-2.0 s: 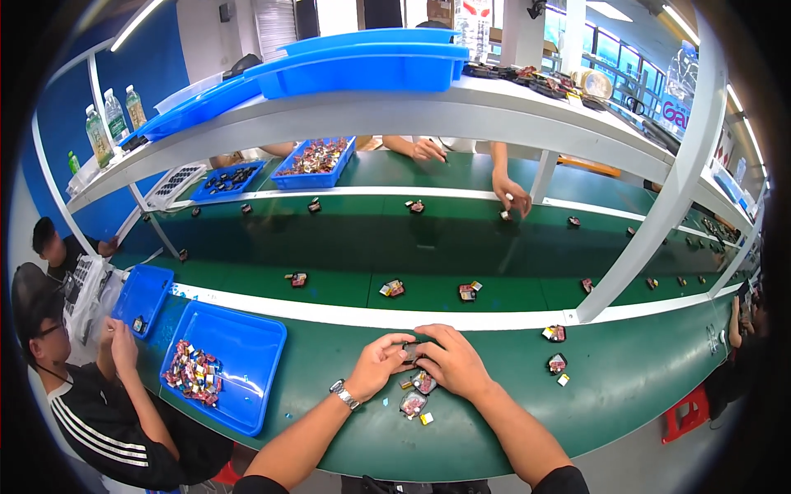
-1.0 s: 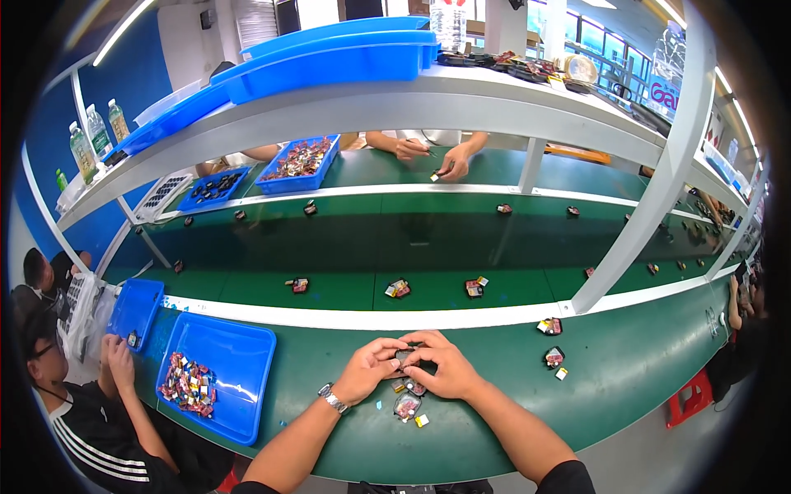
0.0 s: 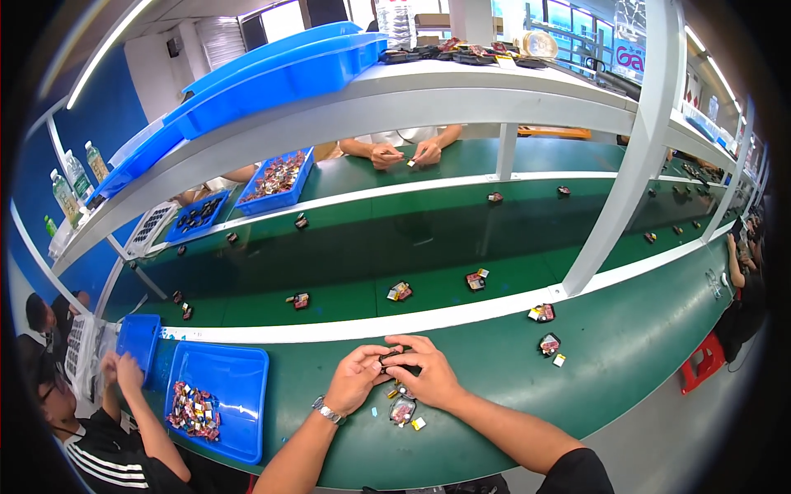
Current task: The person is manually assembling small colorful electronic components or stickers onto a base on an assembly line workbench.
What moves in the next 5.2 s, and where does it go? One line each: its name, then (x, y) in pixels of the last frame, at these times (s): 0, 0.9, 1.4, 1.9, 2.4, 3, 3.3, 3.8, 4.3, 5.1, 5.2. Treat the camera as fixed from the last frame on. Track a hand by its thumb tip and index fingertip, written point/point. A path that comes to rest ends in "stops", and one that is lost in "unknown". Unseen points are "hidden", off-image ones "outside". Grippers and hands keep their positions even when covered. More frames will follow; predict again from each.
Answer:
black-cased red circuit module with battery: (391, 359) (388, 359) (384, 359) (378, 359) (382, 358) (382, 360) (383, 359) (378, 341) (424, 306) stops
black-cased red circuit module with battery: (399, 291) (399, 291) (399, 291) (399, 291) (399, 291) (399, 291) (399, 291) (399, 291) (399, 291) (359, 390) (357, 394)
left hand: (379, 363)/(385, 352) (376, 361)/(380, 348) (378, 360)/(385, 347) (383, 360)/(388, 347) (385, 360)/(392, 347) (384, 359)/(390, 346) (385, 358)/(390, 345) (377, 351)/(379, 336) (378, 356)/(384, 341) (377, 350)/(394, 346) (378, 351)/(397, 347)
right hand: (391, 371)/(385, 361) (393, 370)/(385, 361) (398, 364)/(394, 357) (397, 366)/(395, 359) (399, 364)/(398, 356) (398, 363)/(396, 355) (398, 362)/(398, 357) (389, 355)/(388, 338) (480, 296)/(489, 272) (416, 368)/(404, 335) (414, 370)/(402, 338)

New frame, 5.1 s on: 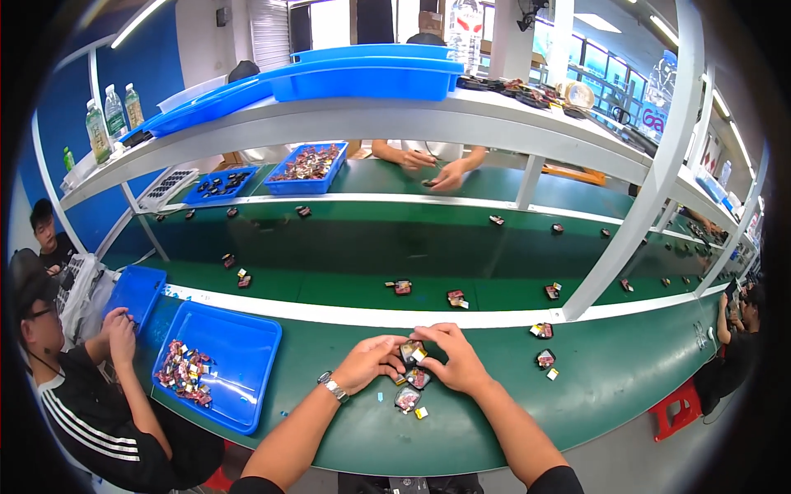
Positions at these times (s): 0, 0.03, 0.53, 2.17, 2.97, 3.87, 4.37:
black-cased red circuit module with battery: (412, 352) (410, 354) (413, 345) (423, 348) stops
left hand: (390, 340)/(405, 340) (392, 341)/(407, 342) (396, 352)/(405, 335) (399, 358)/(405, 344) (396, 355)/(402, 342) stops
right hand: (424, 362)/(420, 329) (422, 364)/(418, 331) (414, 360)/(413, 346) (411, 364)/(411, 357) (406, 362)/(404, 353) stops

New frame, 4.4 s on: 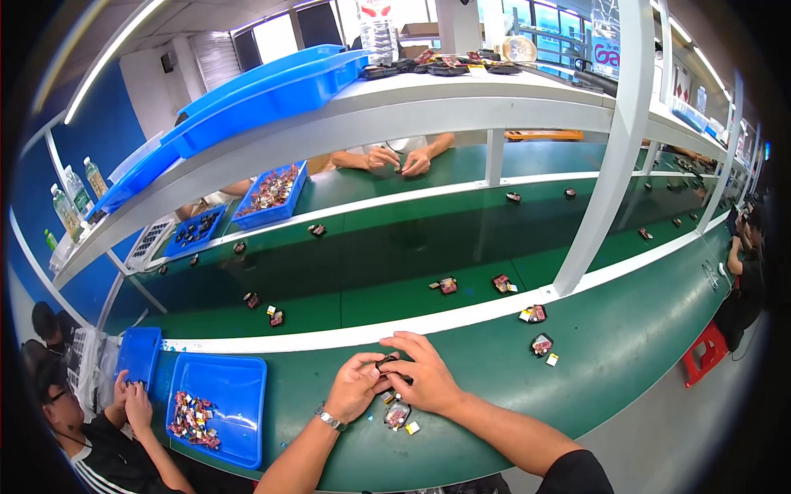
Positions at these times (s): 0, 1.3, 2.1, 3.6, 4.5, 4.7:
black-cased red circuit module with battery: (388, 367) (378, 366) (374, 362) (419, 301) stops
black-cased red circuit module with battery: (447, 285) (447, 285) (447, 285) (344, 382) (357, 367) (360, 368)
right hand: (392, 376)/(384, 369) (396, 369)/(389, 361) (387, 373)/(383, 357) (403, 377)/(389, 351) (400, 374)/(398, 369) (399, 376)/(398, 370)

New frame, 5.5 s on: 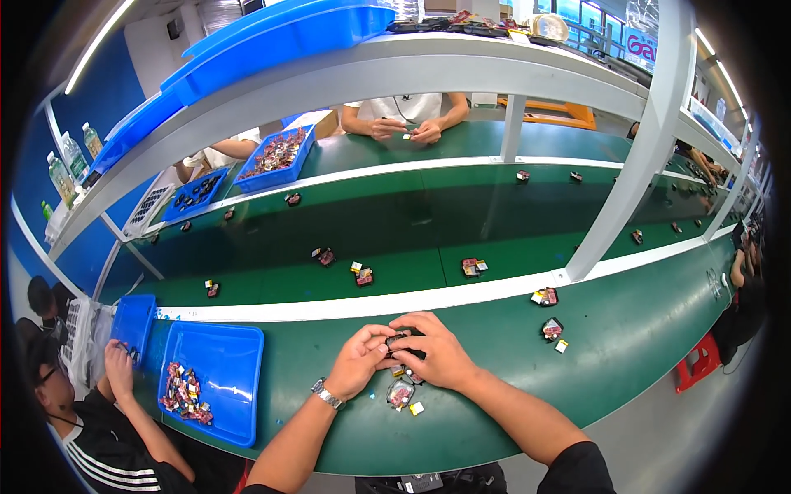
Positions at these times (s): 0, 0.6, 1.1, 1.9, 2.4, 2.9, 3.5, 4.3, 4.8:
black-cased red circuit module with battery: (398, 342) (397, 340) (391, 336) (384, 340) (384, 344) (391, 343) (397, 346) (442, 298) (471, 265)
black-cased red circuit module with battery: (363, 275) (363, 275) (363, 275) (363, 275) (363, 275) (363, 275) (363, 275) (363, 275) (422, 326)
left hand: (386, 345)/(391, 334) (382, 345)/(388, 331) (380, 340)/(385, 327) (385, 341)/(388, 327) (386, 343)/(391, 330) (383, 340)/(385, 330) (384, 339)/(385, 329) (387, 337)/(393, 326) (373, 328)/(382, 322)
right hand: (399, 357)/(393, 346) (401, 351)/(394, 341) (396, 350)/(389, 336) (399, 345)/(394, 335) (402, 347)/(395, 339) (398, 346)/(395, 337) (390, 360)/(387, 340) (442, 266)/(457, 252) (433, 329)/(441, 301)

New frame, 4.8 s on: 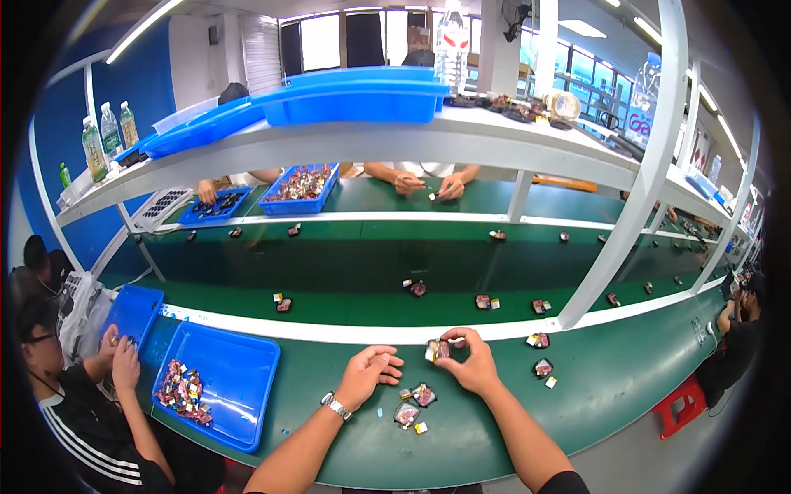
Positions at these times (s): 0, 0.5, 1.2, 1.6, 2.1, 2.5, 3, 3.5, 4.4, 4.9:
black-cased red circuit module with battery: (439, 351) (419, 376) (414, 361) (413, 361) (419, 363) (422, 362) (426, 365) (425, 364) stops
left hand: (384, 355)/(392, 352) (404, 374)/(419, 369) (400, 371)/(406, 361) (399, 372)/(404, 361) (402, 374)/(409, 362) (405, 378)/(410, 361) (401, 378)/(407, 364) (397, 372)/(405, 361) stops
right hand: (438, 361)/(448, 337) (420, 398)/(412, 373) (418, 375)/(412, 366) (419, 382)/(414, 373) (420, 381)/(418, 376) (419, 379)/(420, 374) (412, 385)/(410, 376) (409, 383)/(410, 374) stops

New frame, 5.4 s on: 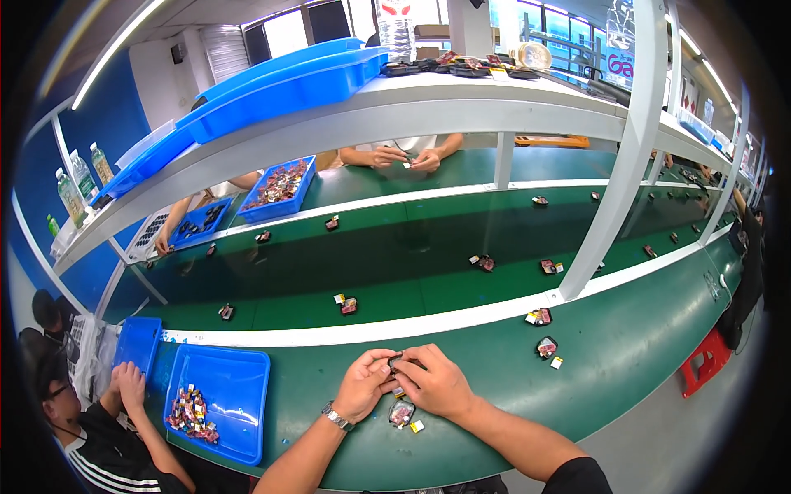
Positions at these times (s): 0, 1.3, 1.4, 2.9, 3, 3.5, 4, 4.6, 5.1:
black-cased red circuit module with battery: (395, 364) (398, 366) (399, 365) (433, 295) stops
black-cased red circuit module with battery: (349, 305) (349, 305) (349, 305) (359, 394) (341, 382) (328, 359) (344, 360) (354, 360) (360, 365)
right hand: (404, 376)/(398, 365) (406, 371)/(405, 363) (405, 371)/(404, 362) (405, 377)/(390, 351) (398, 373)/(387, 352) (399, 363)/(391, 353) (405, 367)/(392, 358) (404, 369)/(401, 364) (402, 367)/(399, 362)

